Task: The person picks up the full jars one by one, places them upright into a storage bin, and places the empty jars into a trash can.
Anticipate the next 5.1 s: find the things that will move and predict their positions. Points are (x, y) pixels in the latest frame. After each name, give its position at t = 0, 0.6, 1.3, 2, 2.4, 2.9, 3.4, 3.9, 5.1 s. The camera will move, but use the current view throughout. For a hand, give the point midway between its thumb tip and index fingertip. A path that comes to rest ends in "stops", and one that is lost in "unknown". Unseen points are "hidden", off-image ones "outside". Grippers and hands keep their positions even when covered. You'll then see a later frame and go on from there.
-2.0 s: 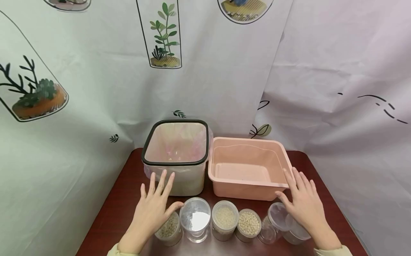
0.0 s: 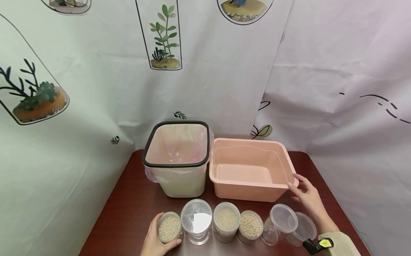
clear jar of soybeans: (170, 229) (164, 223) (159, 212) (168, 198) (187, 194) (212, 188) (232, 175) (239, 162) (235, 166)
left hand: (167, 229) (159, 223) (153, 211) (163, 197) (183, 194) (211, 187) (231, 174) (236, 161) (231, 163)

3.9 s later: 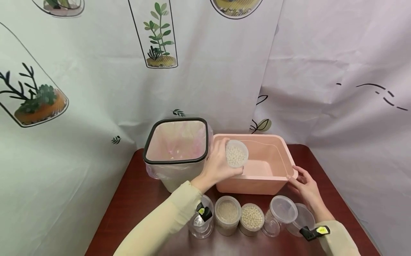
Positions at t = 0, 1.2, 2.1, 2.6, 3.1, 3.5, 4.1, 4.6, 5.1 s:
clear jar of soybeans: (236, 156) (234, 161) (232, 169) (231, 170) (227, 170) stops
left hand: (234, 155) (230, 158) (226, 172) (230, 171) (233, 158) (233, 158) (237, 172) (236, 188) (235, 202)

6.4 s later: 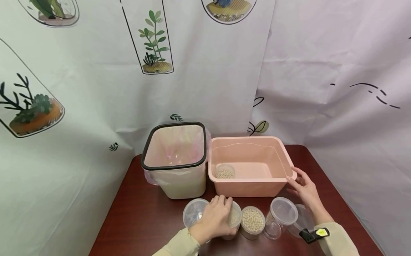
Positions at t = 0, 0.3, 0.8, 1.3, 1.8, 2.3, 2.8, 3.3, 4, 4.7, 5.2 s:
tall clear jar of rice: (231, 219) (231, 217) (232, 212) (233, 206) (237, 196) (247, 177) (250, 162) (252, 155) (253, 160) (249, 168) (249, 171)
left hand: (231, 217) (232, 215) (233, 210) (236, 203) (241, 190) (250, 170) (254, 153) (253, 147) (255, 154) (252, 167) (250, 172)

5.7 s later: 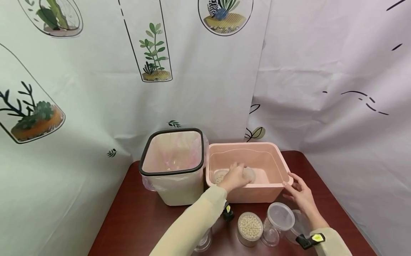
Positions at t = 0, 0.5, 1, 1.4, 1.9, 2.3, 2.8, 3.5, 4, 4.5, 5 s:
clear jar of soybeans: (250, 229) (250, 229) (250, 229) (250, 229) (250, 229) (250, 229) (250, 227) (250, 227) (246, 222) (244, 216) (245, 209)
left hand: (247, 176) (248, 172) (250, 180) (252, 194) (255, 215) (250, 220) (251, 230) (249, 233) (247, 226) (245, 219) (246, 213)

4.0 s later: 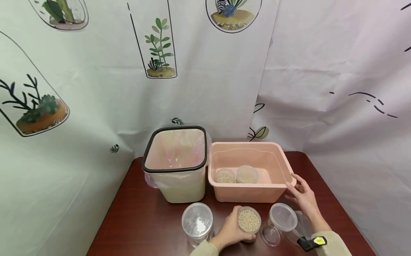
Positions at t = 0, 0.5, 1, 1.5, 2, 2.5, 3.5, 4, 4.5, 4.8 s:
clear jar of soybeans: (249, 222) (247, 216) (249, 208) (253, 202) (261, 191) (269, 176) (273, 165) (279, 168) (280, 172) (280, 175)
left hand: (249, 226) (248, 219) (249, 212) (254, 204) (260, 193) (268, 178) (271, 166) (278, 170) (278, 173) (277, 176)

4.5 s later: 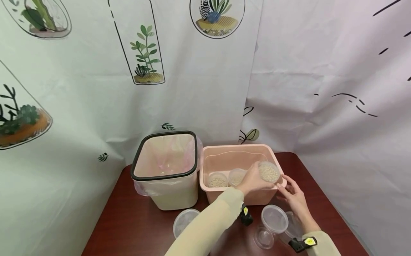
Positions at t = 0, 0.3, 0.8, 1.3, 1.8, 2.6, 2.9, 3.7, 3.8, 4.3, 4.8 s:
clear jar of soybeans: (269, 174) (269, 176) (266, 178) (262, 178) (256, 182) stops
left hand: (268, 175) (267, 177) (270, 173) (269, 172) (267, 173) (257, 176) (250, 179) (217, 179) (211, 178) (176, 171) (155, 172)
right hand: (280, 182) (281, 182) (281, 182) (281, 182) (281, 181) (287, 190) (289, 194) (299, 210) (299, 212) (299, 222) (296, 229)

